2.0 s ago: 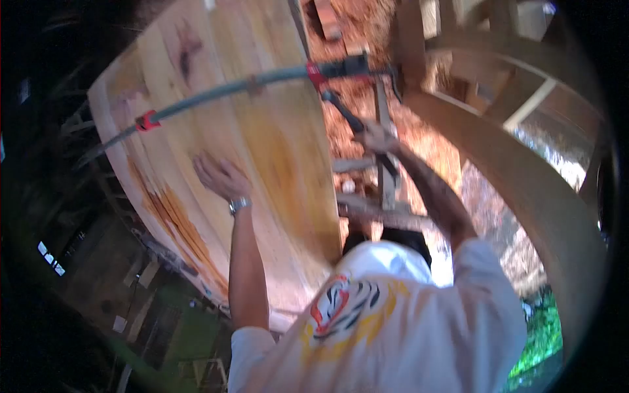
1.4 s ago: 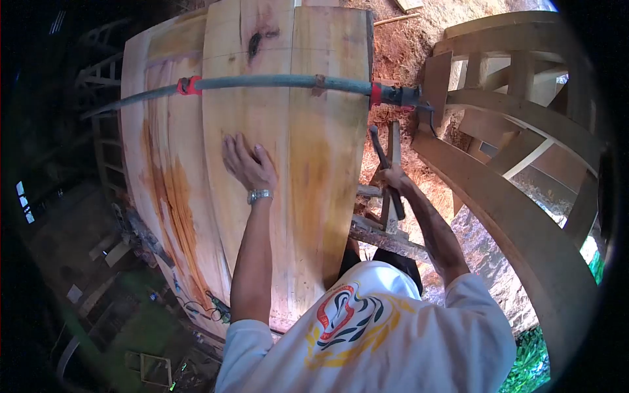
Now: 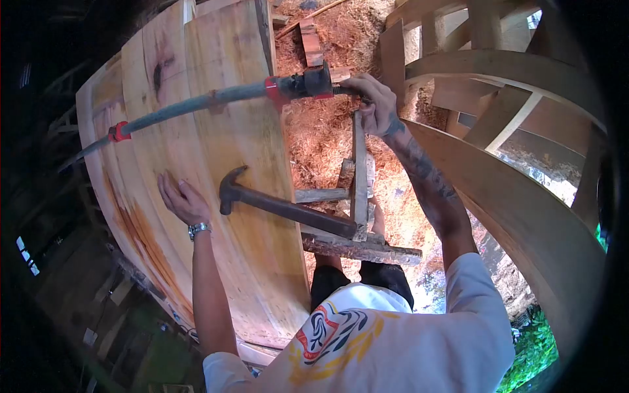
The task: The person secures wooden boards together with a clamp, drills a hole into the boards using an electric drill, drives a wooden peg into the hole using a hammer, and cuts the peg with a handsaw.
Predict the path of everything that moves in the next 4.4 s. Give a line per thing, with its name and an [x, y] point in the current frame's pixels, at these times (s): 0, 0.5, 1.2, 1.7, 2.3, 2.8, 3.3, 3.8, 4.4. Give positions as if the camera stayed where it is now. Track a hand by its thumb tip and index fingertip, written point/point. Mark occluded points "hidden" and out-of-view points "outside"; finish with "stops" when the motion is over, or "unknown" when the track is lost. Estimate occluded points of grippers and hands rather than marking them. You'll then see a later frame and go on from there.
long pipe clamp with red jaws: [197, 103] [199, 105] [199, 94] [185, 85] [162, 100] [162, 100] [162, 100] [162, 100] [186, 96]
short metal pipes: hidden hidden hidden [317, 336] [317, 336] [303, 370] [301, 367] [266, 336] [507, 74]
left hand: [181, 179]/[166, 171] [177, 181]/[162, 172] [170, 184]/[155, 176] [181, 185]/[165, 177] [248, 337]/[240, 335] [314, 368]/[313, 372] [303, 362]/[305, 362] [277, 358]/[286, 346] [246, 109]/[217, 80]
right hand: [365, 104]/[347, 80] [365, 104]/[338, 86] [367, 56]/[344, 86] [353, 49]/[345, 69] [353, 220]/[364, 220] [292, 307]/[306, 299] [317, 308]/[323, 301] [287, 362]/[264, 363] [495, 27]/[477, 50]

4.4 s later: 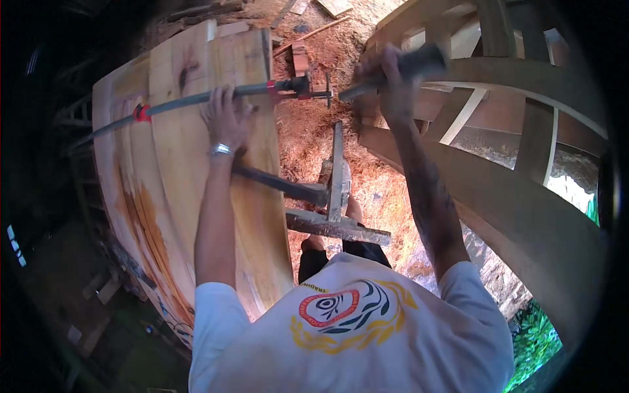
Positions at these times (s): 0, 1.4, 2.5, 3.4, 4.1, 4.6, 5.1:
long pipe clamp with red jaws: [201, 97] [213, 103] [217, 98] [209, 107] [207, 94] [198, 95] [192, 96]
short metal pipes: [393, 72] [318, 47] [324, 61] [328, 118] [325, 145] [321, 114] [304, 111]
left hand: [249, 107]/[232, 86] [235, 95]/[231, 78] [238, 92]/[228, 80] [235, 91]/[225, 83] [232, 95]/[223, 83] stops
right hand: [381, 48]/[375, 63] [295, 19]/[303, 30] [324, 39]/[322, 24] [313, 118]/[319, 117] [315, 142]/[322, 155] [318, 95]/[310, 111] [301, 107]/[312, 100]

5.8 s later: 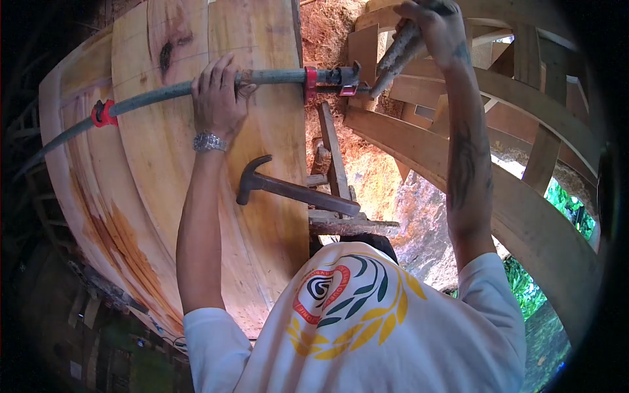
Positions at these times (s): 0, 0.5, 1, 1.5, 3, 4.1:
claw hammer: [292, 191] [292, 191] [292, 191] [292, 191] [292, 191] [361, 151]
short metal pipes: [403, 47] [393, 39] [387, 39] [402, 39] [228, 258] [220, 257]
left hand: [253, 83]/[238, 66] [256, 82]/[238, 65] [255, 83]/[238, 65] [227, 73]/[209, 57] [276, 306]/[256, 312] [236, 123]/[199, 117]
right hand: [406, 9]/[412, 18] outside outside outside [261, 298]/[252, 301] [352, 175]/[360, 176]

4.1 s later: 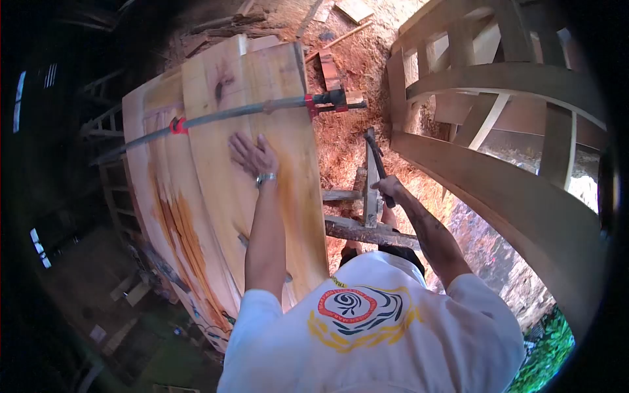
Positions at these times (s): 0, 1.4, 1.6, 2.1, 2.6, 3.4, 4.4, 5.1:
claw hammer: [378, 165] [354, 146] [336, 143] [367, 145] [409, 191] [405, 286] [335, 314] [280, 325]
left hand: [262, 138]/[237, 133] [260, 136]/[238, 131] [261, 136]/[239, 131] [261, 133]/[237, 127] [265, 146]/[242, 136] [333, 308]/[313, 310] [396, 334]/[398, 331] [246, 333]/[247, 328]
right hand: [371, 187]/[379, 189] [358, 167]/[360, 164] [354, 164]/[355, 158] [376, 169]/[377, 163] [410, 215]/[412, 210] [396, 294]/[404, 293] [336, 318]/[336, 315] [325, 316]/[324, 311]

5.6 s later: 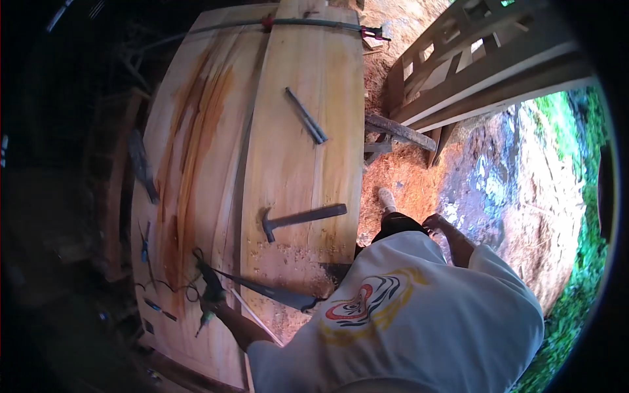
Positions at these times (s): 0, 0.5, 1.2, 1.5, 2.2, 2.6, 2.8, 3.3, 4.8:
green corded electric drill: [210, 290] [262, 309] [360, 123] [361, 48] outside outside outside outside [247, 77]
left hand: [198, 294]/[204, 291] [257, 297]/[240, 316] [389, 117]/[335, 125] [409, 40]/[349, 27] [358, 29]/[350, 37] [187, 202]/[184, 204] [158, 244]/[152, 246] [86, 296]/[87, 286] [59, 342]/[61, 342]
right hand: [422, 225]/[421, 225] [414, 148]/[411, 148] [377, 142]/[359, 116] [384, 105]/[384, 73] outside outside outside [372, 5]/[361, 9] [271, 87]/[264, 87]

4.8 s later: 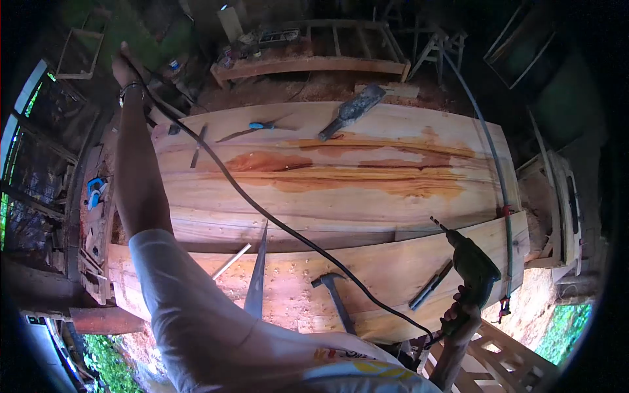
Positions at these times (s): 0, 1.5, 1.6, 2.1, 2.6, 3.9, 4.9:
green corded electric drill: [475, 270] [482, 287] [478, 284] [468, 292] [468, 292] hidden hidden
left hand: [125, 42]/[127, 41] [355, 371]/[355, 359] [357, 381]/[355, 370] outside outside [114, 339]/[115, 338] [112, 250]/[114, 251]
right hand: [468, 304]/[465, 286] [477, 305]/[475, 291] [470, 302]/[468, 294] [431, 342]/[426, 339] [306, 385]/[310, 386] [144, 296]/[146, 292] [129, 279]/[133, 281]

